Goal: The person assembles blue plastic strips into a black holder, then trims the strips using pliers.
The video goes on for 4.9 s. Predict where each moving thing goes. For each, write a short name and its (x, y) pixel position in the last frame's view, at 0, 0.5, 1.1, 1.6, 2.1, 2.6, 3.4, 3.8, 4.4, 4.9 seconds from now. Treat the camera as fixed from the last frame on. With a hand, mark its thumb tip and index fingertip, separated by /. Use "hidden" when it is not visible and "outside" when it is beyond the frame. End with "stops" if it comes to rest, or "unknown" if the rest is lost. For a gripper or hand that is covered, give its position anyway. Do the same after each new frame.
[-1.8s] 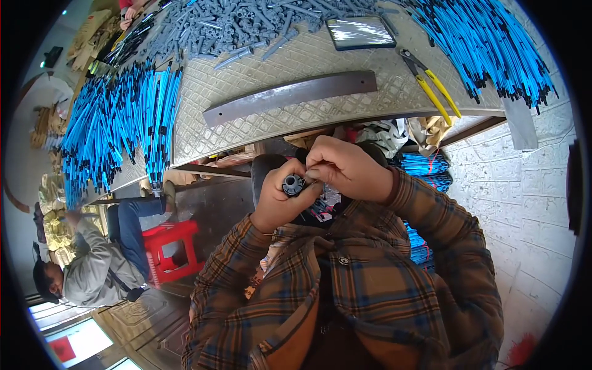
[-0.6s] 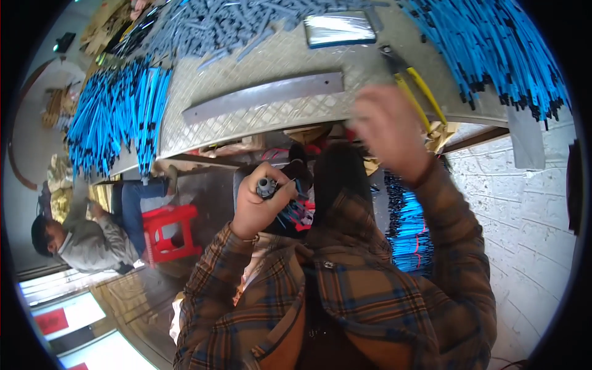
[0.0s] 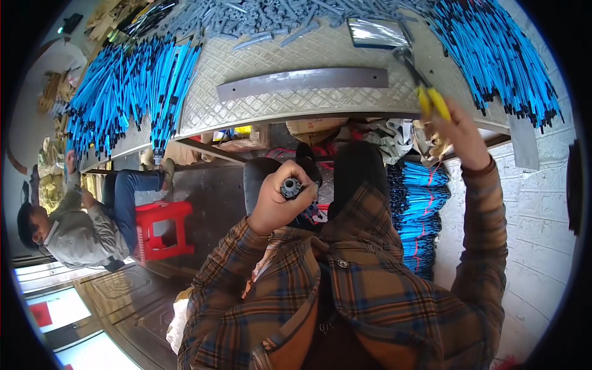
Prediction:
yellow-handled pliers: (423, 87) (357, 184) (367, 187) (364, 192) (360, 233) (346, 225) (355, 217) (353, 191) (348, 194) (349, 214)
bundle of blue strips with hub: (301, 198) (302, 202) (309, 206) (305, 202) (305, 211) (295, 202) (301, 192) (298, 187) (301, 190) (306, 194)
left hand: (313, 187)/(303, 185) (322, 207)/(312, 195) (326, 212)/(321, 197) (323, 209)/(317, 195) (323, 233)/(322, 204) (314, 228)/(315, 196) (319, 212)/(317, 179) (317, 202)/(314, 177) (304, 188)/(314, 168) (304, 197)/(328, 182)
right hand: (431, 119)/(427, 119) (387, 197)/(377, 186) (396, 199)/(384, 191) (384, 210)/(385, 197) (375, 232)/(353, 239) (370, 229)/(354, 231) (370, 227)/(356, 232) (371, 222)/(354, 208) (371, 210)/(354, 174) (370, 218)/(373, 229)

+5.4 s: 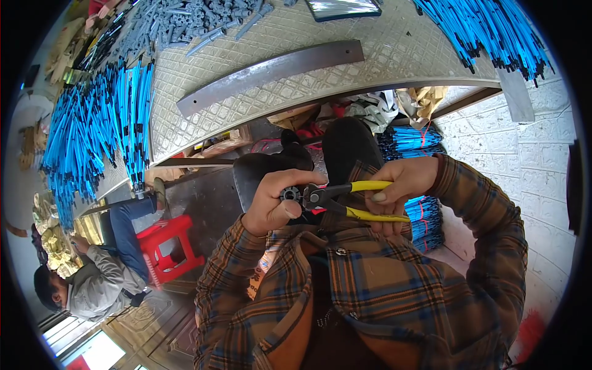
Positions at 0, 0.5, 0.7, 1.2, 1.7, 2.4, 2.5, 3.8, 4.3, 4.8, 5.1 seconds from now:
yellow-handled pliers: (350, 200) (341, 209) (342, 215) (334, 191) (307, 157) (279, 174) (285, 174) (321, 195) (317, 190) (327, 187) (331, 182)
bundle of blue strips with hub: (297, 202) (290, 205) (288, 208) (292, 212) (266, 210) (269, 211) (270, 212) (275, 205) (269, 203) (278, 205) (277, 198)
left hand: (295, 211)/(320, 180) (285, 213)/(314, 187) (286, 222)/(316, 193) (274, 210)/(297, 178) (201, 209)/(253, 148) (276, 216)/(263, 184) (276, 214)/(267, 190) (292, 203)/(279, 176) (288, 211)/(280, 186) (296, 214)/(292, 189) (300, 210)/(293, 185)
right hand: (374, 198)/(377, 214) (358, 210)/(357, 225) (361, 216)/(359, 226) (352, 212)/(357, 193) (318, 191)/(313, 176) (284, 193)/(285, 184) (295, 194)/(293, 185) (345, 219)/(343, 201) (312, 204)/(313, 194) (342, 204)/(348, 187) (345, 205)/(357, 186)

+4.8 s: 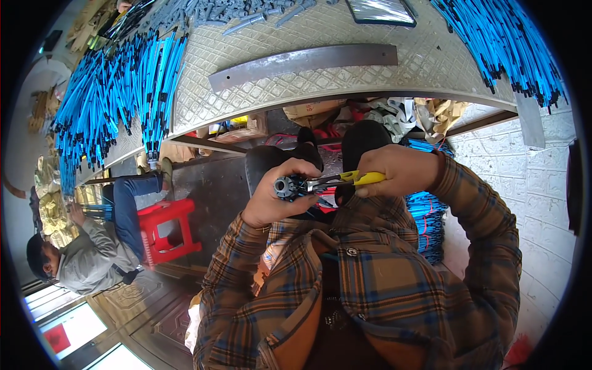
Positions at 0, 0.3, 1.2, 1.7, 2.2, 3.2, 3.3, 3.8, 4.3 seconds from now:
yellow-handled pliers: (348, 179) (353, 174) (354, 188) (359, 172) (360, 178) (352, 199) (352, 198) (359, 194) (358, 178)
bundle of blue strips with hub: (298, 190) (298, 182) (305, 191) (307, 184) (306, 187) (308, 182) (307, 183) (309, 184) (303, 186)
left hand: (315, 202)/(314, 176) (319, 198)/(315, 172) (322, 190)/(323, 168) (324, 180)/(324, 157) (325, 186)/(324, 159) (320, 196)/(325, 168) (320, 194)/(322, 173) (327, 189)/(331, 163) (318, 194)/(318, 163)
right hand: (362, 197)/(367, 182) (366, 196)/(377, 182) (366, 204)/(348, 186) (378, 190)/(357, 162) (377, 203)/(362, 174) (379, 207)/(363, 231) (374, 213)/(358, 225) (369, 204)/(361, 216) (376, 193)/(362, 164)

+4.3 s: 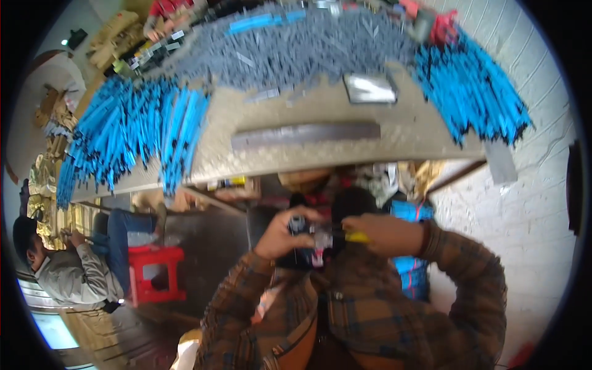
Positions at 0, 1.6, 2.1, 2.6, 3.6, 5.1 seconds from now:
yellow-handled pliers: (348, 233) (341, 241) (340, 241) (333, 234) (425, 128) (427, 129)
bundle of blue strips with hub: (303, 239) (305, 240) (305, 243) (304, 244) (285, 224) (300, 254)
left hand: (315, 245)/(316, 220) (320, 246)/(321, 231) (316, 243)/(316, 232) (313, 239)/(312, 222) (273, 206)/(271, 196) (255, 230)/(265, 227)
right hand: (363, 245)/(351, 222) (350, 253)/(345, 253) (346, 252)/(347, 247) (343, 247)/(352, 232) (427, 152)/(428, 137) (308, 272)/(286, 244)

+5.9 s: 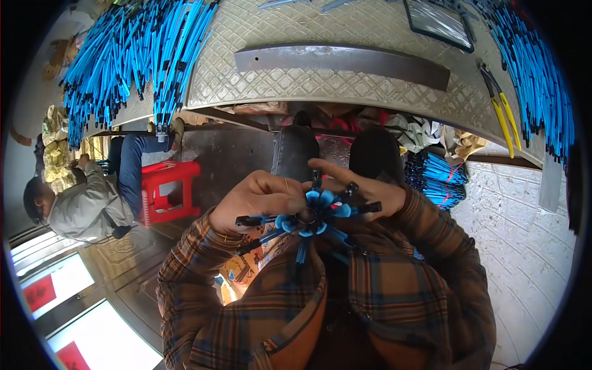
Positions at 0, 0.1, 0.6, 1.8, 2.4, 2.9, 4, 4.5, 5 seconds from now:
bundle of blue strips with hub: (310, 218) (318, 207) (341, 216) (326, 210) (327, 213) (308, 213) (305, 216) (306, 211) (301, 222)
gray slotted plastic tube: (279, 3) (279, 3) (279, 3) outside (303, 142) (310, 195) (298, 201) (302, 195) (296, 202)
left hand: (298, 206)/(310, 206) (303, 195)/(314, 196) (341, 204)/(357, 200) (298, 12)/(298, 9) (297, 148)/(310, 136) (300, 196)/(311, 183) (284, 203)/(300, 194) (287, 198)/(298, 185) (292, 222)/(297, 195)
right hand: (355, 227)/(311, 171) (357, 224)/(319, 169) (342, 225)/(323, 184) (327, 214)/(324, 207) (332, 217)/(324, 206) (313, 220)/(301, 200) (310, 218)/(301, 195) (311, 216)/(301, 194) (306, 218)/(300, 194)

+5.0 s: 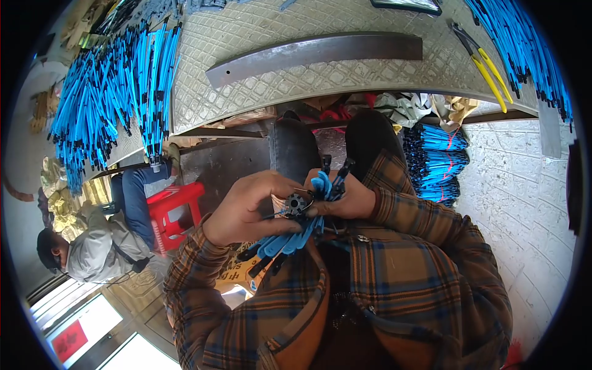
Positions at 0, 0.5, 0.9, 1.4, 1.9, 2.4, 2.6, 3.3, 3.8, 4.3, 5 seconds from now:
bundle of blue strips with hub: (305, 222) (311, 213) (314, 211) (321, 218) (321, 231) (322, 229) (324, 234) (324, 243) (326, 245) (324, 197) (278, 176)
gray slotted plastic tube: (295, 203) (297, 197) (299, 201) (305, 204) (309, 217) (313, 215) (319, 219) (322, 231) (327, 235) (328, 191) (283, 173)
left hand: (296, 224)/(294, 197) (304, 210)/(296, 194) (305, 212)/(298, 197) (310, 217)/(304, 200) (309, 230)/(298, 202) (315, 229)/(309, 212) (318, 233)/(311, 218) (316, 245)/(312, 211) (307, 257)/(339, 182) (259, 191)/(229, 138) (294, 189)/(266, 160)
right hand: (310, 217)/(300, 194) (313, 213)/(298, 191) (320, 195)/(306, 188) (324, 205)/(316, 196) (323, 218)/(318, 202) (326, 219)/(319, 200) (327, 228)/(321, 202) (327, 236)/(321, 205) (328, 241)/(305, 213) (319, 214)/(307, 190) (282, 183)/(280, 162)

